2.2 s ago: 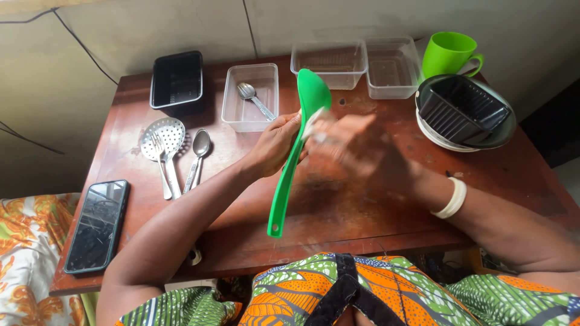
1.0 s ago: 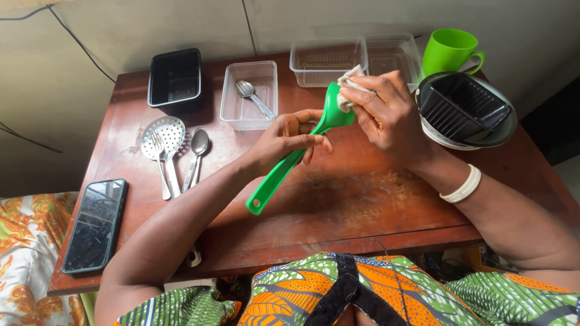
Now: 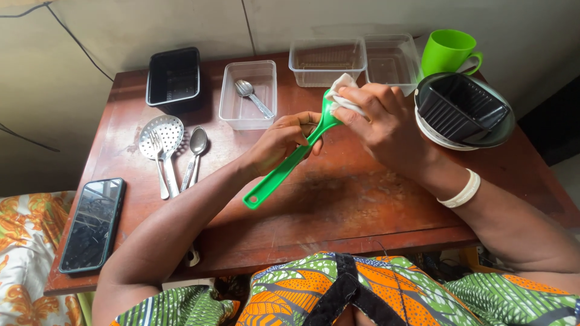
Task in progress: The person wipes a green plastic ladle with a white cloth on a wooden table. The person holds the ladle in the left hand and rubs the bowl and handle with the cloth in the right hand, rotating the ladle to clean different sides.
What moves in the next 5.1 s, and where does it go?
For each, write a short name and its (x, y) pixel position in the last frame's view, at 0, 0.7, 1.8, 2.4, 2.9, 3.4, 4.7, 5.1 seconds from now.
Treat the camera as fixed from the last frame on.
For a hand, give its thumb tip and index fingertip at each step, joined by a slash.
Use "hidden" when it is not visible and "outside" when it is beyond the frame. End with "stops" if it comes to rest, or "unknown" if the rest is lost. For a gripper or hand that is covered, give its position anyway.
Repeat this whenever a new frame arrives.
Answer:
green plastic ladle: (302, 150) (305, 148) (309, 153) (309, 139) (302, 137) (300, 136) (303, 146) (303, 149)
white cloth: (343, 94) (323, 116) (347, 94) (358, 81) (355, 83) (347, 92) (338, 103) (338, 103)
left hand: (310, 140)/(326, 125) (309, 138)/(326, 130) (314, 145)/(337, 132) (318, 129)/(330, 116) (310, 114)/(320, 117) (306, 111)/(316, 115) (310, 118)/(321, 122) (314, 119)/(322, 126)
right hand: (343, 113)/(333, 109) (329, 131)/(319, 129) (344, 113)/(337, 107) (354, 101)/(345, 80) (357, 102)/(344, 88) (353, 109)/(339, 100) (333, 121)/(324, 114) (333, 123)/(325, 120)

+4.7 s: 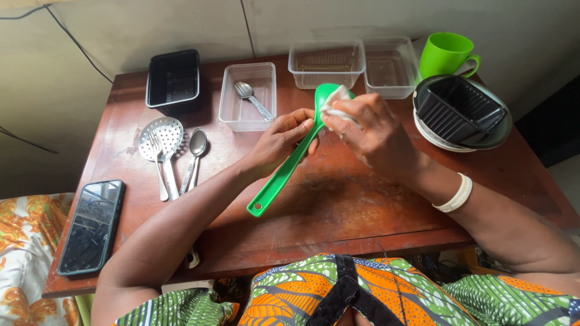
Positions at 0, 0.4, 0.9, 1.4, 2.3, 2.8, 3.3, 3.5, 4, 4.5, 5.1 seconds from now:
green plastic ladle: (302, 148) (302, 150) (302, 156) (308, 151) (305, 141) (303, 135) (300, 135) (297, 132) (310, 144) (305, 138) (284, 131)
white cloth: (337, 105) (337, 105) (307, 141) (313, 144) (307, 171) (303, 194) (308, 168) (301, 199) (315, 135) (302, 171) (295, 203)
left hand: (310, 119)/(320, 123) (313, 120)/(321, 128) (313, 121)/(316, 125) (309, 111)/(309, 115) (299, 107)/(300, 109) (295, 103)/(297, 105) (290, 100)/(291, 101) (286, 97)/(286, 96) (305, 108)/(302, 105) (299, 106)/(295, 102) (286, 95)/(278, 87)
right hand: (332, 123)/(323, 116) (333, 125)/(324, 122) (315, 160)/(308, 154) (314, 162)/(301, 152) (314, 183)/(303, 179) (317, 212)/(298, 211) (319, 182)/(302, 179) (322, 219)/(300, 219) (323, 157)/(305, 151) (315, 185)/(290, 185) (311, 219)/(293, 223)

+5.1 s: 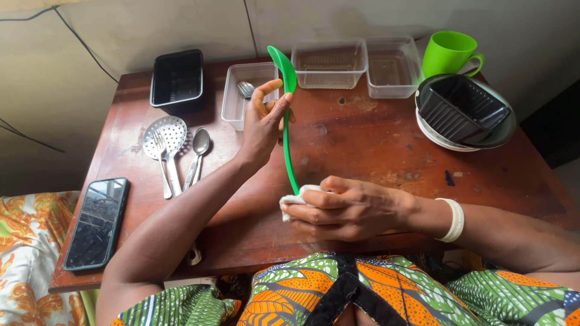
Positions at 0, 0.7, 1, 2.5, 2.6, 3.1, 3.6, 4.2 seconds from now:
green plastic ladle: (285, 129) (284, 115) (291, 120) (293, 118) (300, 122) (314, 125) (317, 134) (319, 144)
white cloth: (295, 201) (310, 185) (292, 193) (297, 178) (300, 167) (312, 151) (348, 117) (356, 102)
left hand: (287, 94)/(280, 85) (278, 90)/(280, 89) (294, 101)/(290, 97) (287, 94)/(301, 106) (293, 100)/(306, 111) (307, 107)/(320, 119) (335, 149)/(334, 138) (323, 162)/(336, 137)
right hand: (312, 217)/(293, 221) (311, 191)/(301, 189) (306, 207)/(292, 205) (304, 198)/(288, 192) (305, 187)/(290, 181) (312, 166)/(298, 160) (352, 115)/(341, 104) (356, 110)/(356, 104)

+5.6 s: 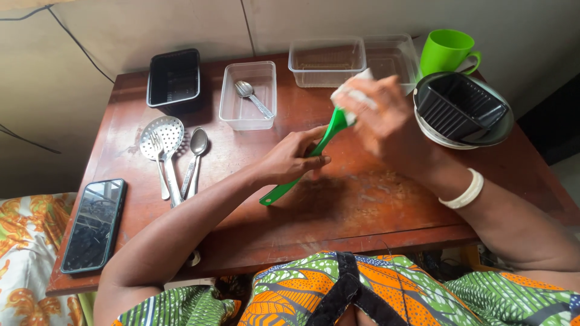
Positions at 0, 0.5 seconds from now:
left hand: (325, 162)/(337, 129) (323, 149)/(334, 144)
right hand: (345, 114)/(332, 101) (367, 99)/(344, 90)

